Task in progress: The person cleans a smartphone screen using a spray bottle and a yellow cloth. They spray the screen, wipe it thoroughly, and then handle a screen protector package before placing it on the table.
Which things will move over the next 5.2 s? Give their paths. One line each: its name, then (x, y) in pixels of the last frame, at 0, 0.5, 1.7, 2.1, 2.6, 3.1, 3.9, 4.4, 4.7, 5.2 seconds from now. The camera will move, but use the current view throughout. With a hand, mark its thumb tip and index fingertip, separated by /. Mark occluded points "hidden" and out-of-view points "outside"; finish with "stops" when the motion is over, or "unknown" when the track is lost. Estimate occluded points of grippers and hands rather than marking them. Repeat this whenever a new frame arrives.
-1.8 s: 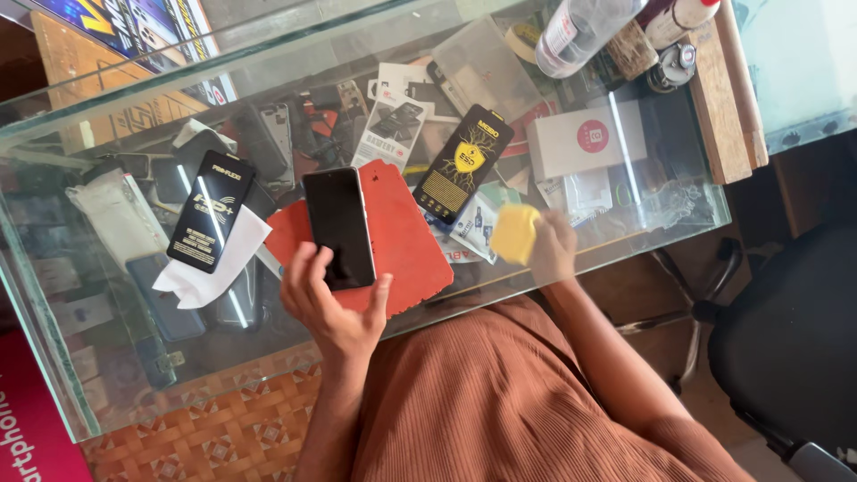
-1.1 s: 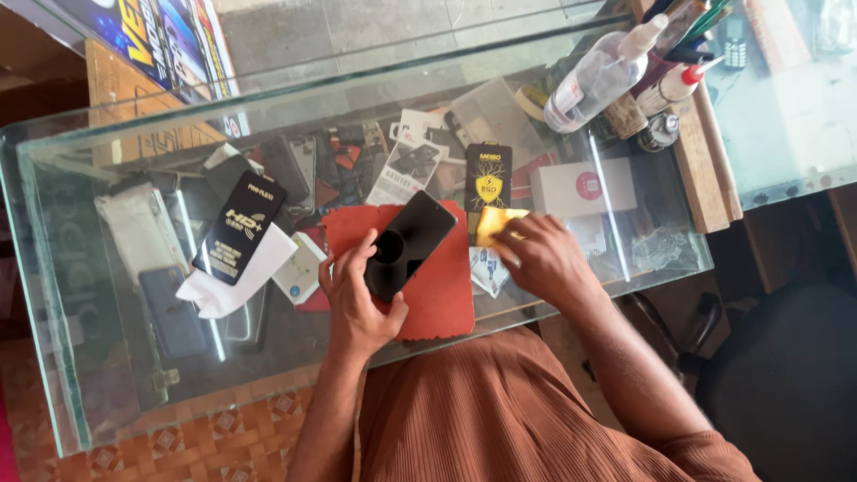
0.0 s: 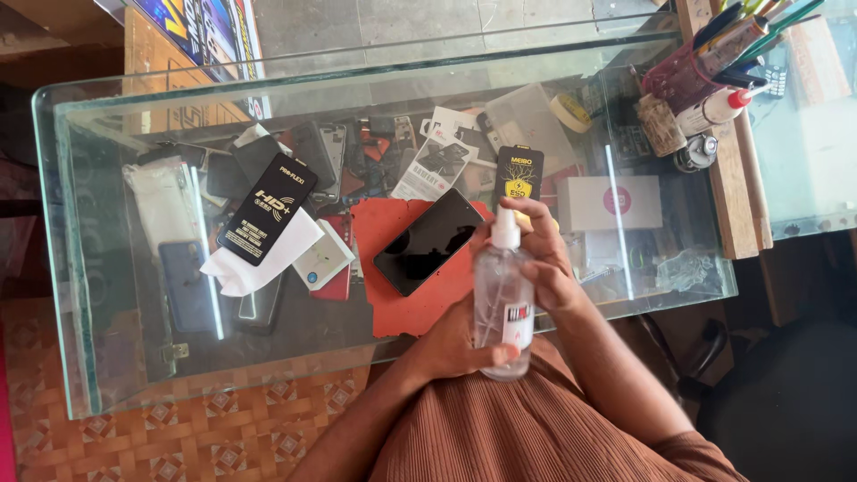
black smartphone: (430, 241) (430, 241) (408, 239) (417, 241) stops
yellow cloth: (521, 234) (521, 234) (521, 234) (528, 236) (520, 240) (523, 244) (529, 248) (538, 248) (551, 243) (542, 249)
clear spray bottle: (503, 297) (504, 298) (526, 295) (596, 311) (559, 308) (556, 307) (565, 312) (565, 308) (575, 306) (732, 177)
left hand: (517, 350)/(519, 292) (428, 303)/(382, 266) (389, 289)/(339, 252) (509, 262)/(514, 241) (512, 243)/(519, 230) (516, 250)/(531, 239) (520, 253)/(535, 242) (529, 255)/(543, 246) (542, 251)/(556, 250) (547, 249)/(542, 239)
right hand: (521, 275)/(508, 194) (469, 290)/(450, 211) (480, 275)/(495, 200) (563, 295)/(592, 226) (539, 302)/(551, 230) (537, 301)/(546, 235) (551, 301)/(564, 240) (561, 301)/(574, 236) (575, 298)/(588, 233) (754, 161)/outside

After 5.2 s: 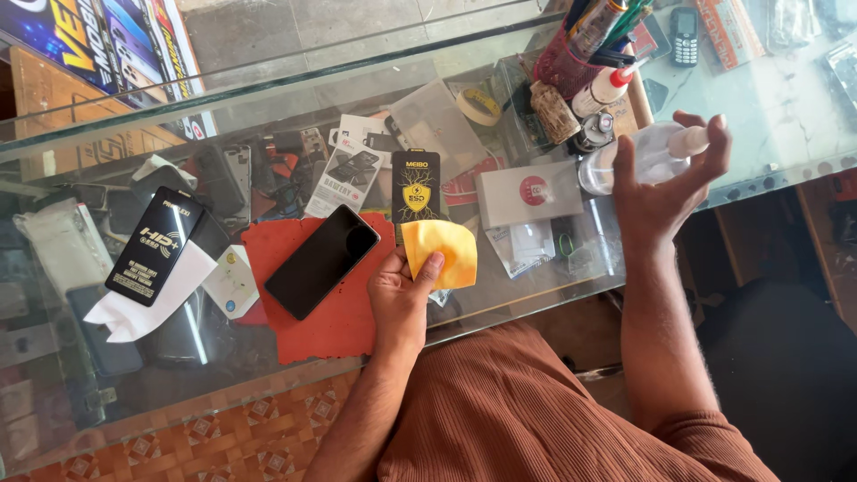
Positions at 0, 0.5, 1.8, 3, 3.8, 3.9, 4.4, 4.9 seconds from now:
black smartphone: (323, 261) (323, 261) (292, 255) (285, 265) (289, 261) (287, 262) (285, 263) (300, 260)
yellow cloth: (441, 253) (401, 259) (214, 293) (299, 213) (259, 307) (333, 253) (330, 234) (313, 244)
left hand: (435, 254)/(434, 244) (379, 262)/(395, 259) (261, 325)/(183, 288) (258, 324)/(180, 292) (255, 327)/(185, 291) (257, 325)/(185, 291) (258, 326)/(188, 289) (293, 300)/(240, 259)
right hand: (619, 145)/(717, 128) (458, 271)/(467, 233) (258, 308)/(233, 296) (328, 230)/(303, 218) (304, 322)/(278, 306) (372, 272)/(367, 271) (359, 254)/(333, 234) (333, 259)/(314, 241)

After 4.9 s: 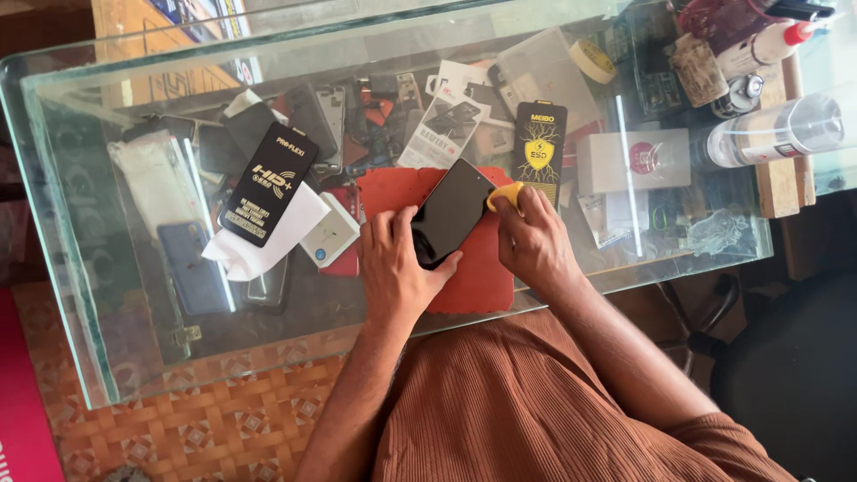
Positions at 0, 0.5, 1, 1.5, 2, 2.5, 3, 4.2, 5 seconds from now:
black smartphone: (450, 213) (447, 215) (452, 235) (447, 240) (445, 242) (445, 242) (449, 242) (457, 236) (445, 225)
yellow cloth: (505, 195) (491, 173) (510, 193) (497, 193) (485, 233) (484, 234) (485, 242) (484, 283) (535, 237)
left hand: (456, 253)/(413, 205) (454, 256)/(414, 210) (470, 268)/(416, 221) (459, 262)/(419, 221) (451, 255)/(418, 215) (433, 244)/(418, 216) (437, 243)/(421, 215) (443, 238)/(428, 215) (453, 274)/(434, 262)
right hand: (504, 214)/(491, 193) (502, 207)/(486, 182) (507, 212)/(498, 195) (491, 222)/(486, 205) (480, 251)/(474, 230) (480, 258)/(473, 239) (483, 264)/(473, 245) (492, 311)/(474, 290) (531, 255)/(522, 237)

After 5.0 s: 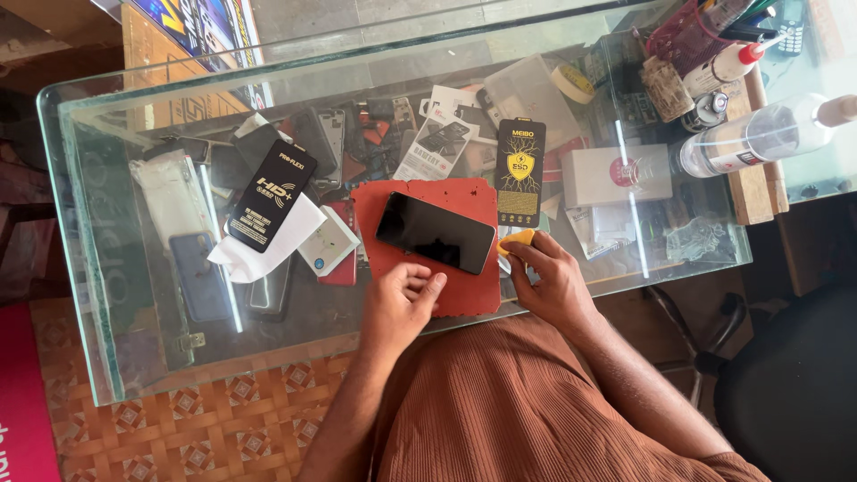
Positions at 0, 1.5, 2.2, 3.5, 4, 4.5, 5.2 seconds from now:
black smartphone: (435, 233) (424, 256) (421, 254) (440, 239) stops
yellow cloth: (517, 241) (490, 231) (468, 284) (424, 248) (399, 248) (435, 248) (379, 232)
left hand: (443, 278)/(426, 268) (417, 288)/(398, 239) (414, 289)/(398, 236) (405, 283)/(359, 227) (402, 283)/(352, 223) (399, 285)/(350, 226) (397, 286)/(341, 224)
right hand: (514, 258)/(505, 242) (493, 258)/(481, 237) (473, 313)/(455, 278) (436, 268)/(421, 260) (408, 264)/(389, 252) (457, 263)/(427, 252) (397, 258)/(378, 237)

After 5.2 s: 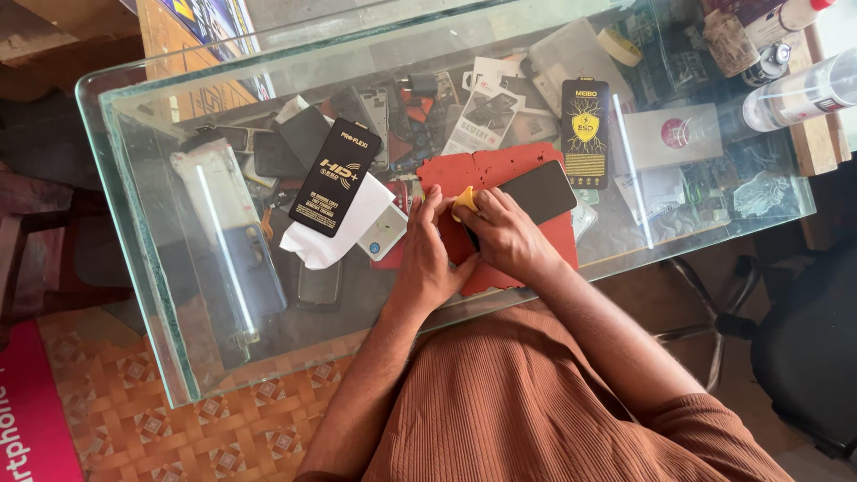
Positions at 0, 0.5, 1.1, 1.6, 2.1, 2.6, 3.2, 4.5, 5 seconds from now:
yellow cloth: (465, 199) (482, 196) (472, 203) (473, 204) (469, 204) (508, 214) (481, 247) (460, 229) (482, 211)
left hand: (481, 253)/(435, 191) (481, 251)/(437, 192) (480, 253)/(438, 193) (479, 253)/(440, 194) (478, 251)/(439, 194) (480, 259)/(448, 197) (471, 256)/(448, 196) (476, 256)/(446, 202) (480, 255)/(448, 206)
right hand: (482, 225)/(466, 203) (488, 226)/(466, 201) (481, 230)/(462, 207) (486, 233)/(464, 211) (480, 226)/(465, 203) (514, 238)/(509, 233) (491, 261)/(484, 255) (480, 249)/(463, 232) (494, 226)/(475, 216)

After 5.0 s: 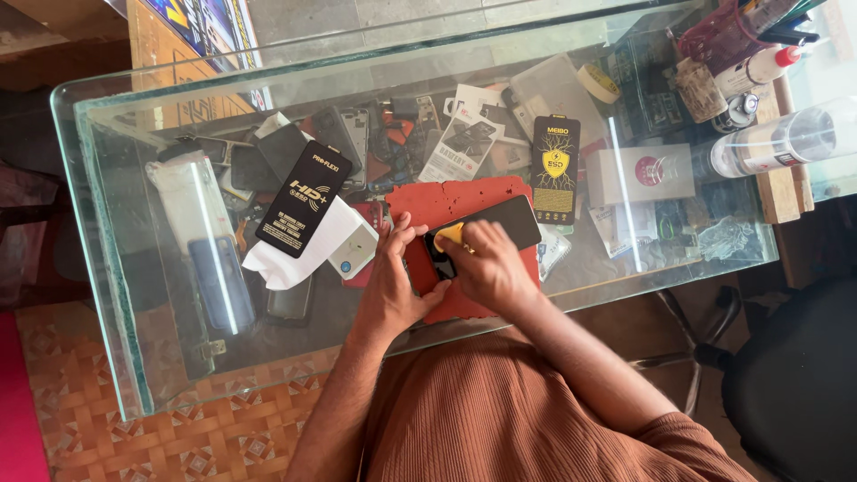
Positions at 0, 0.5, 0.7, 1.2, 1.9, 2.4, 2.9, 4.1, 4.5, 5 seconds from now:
yellow cloth: (449, 236) (446, 241) (475, 211) (486, 224) (444, 255) (436, 263) (467, 253) (436, 281) (515, 239) (493, 231)
left hand: (445, 279)/(413, 230) (443, 280)/(413, 227) (446, 280)/(409, 223) (447, 279)/(405, 220) (443, 284)/(410, 220) (437, 282)/(408, 219) (432, 284)/(405, 222) (407, 278)/(407, 224) (444, 278)/(413, 219) (443, 277)/(414, 223)
right hand: (460, 251)/(441, 240) (455, 254)/(443, 250) (468, 232)/(460, 225) (493, 240)/(471, 229) (452, 284)/(449, 280) (449, 287)/(432, 264) (483, 282)/(471, 269) (444, 297)/(434, 286) (500, 256)/(494, 243) (487, 252)/(482, 242)

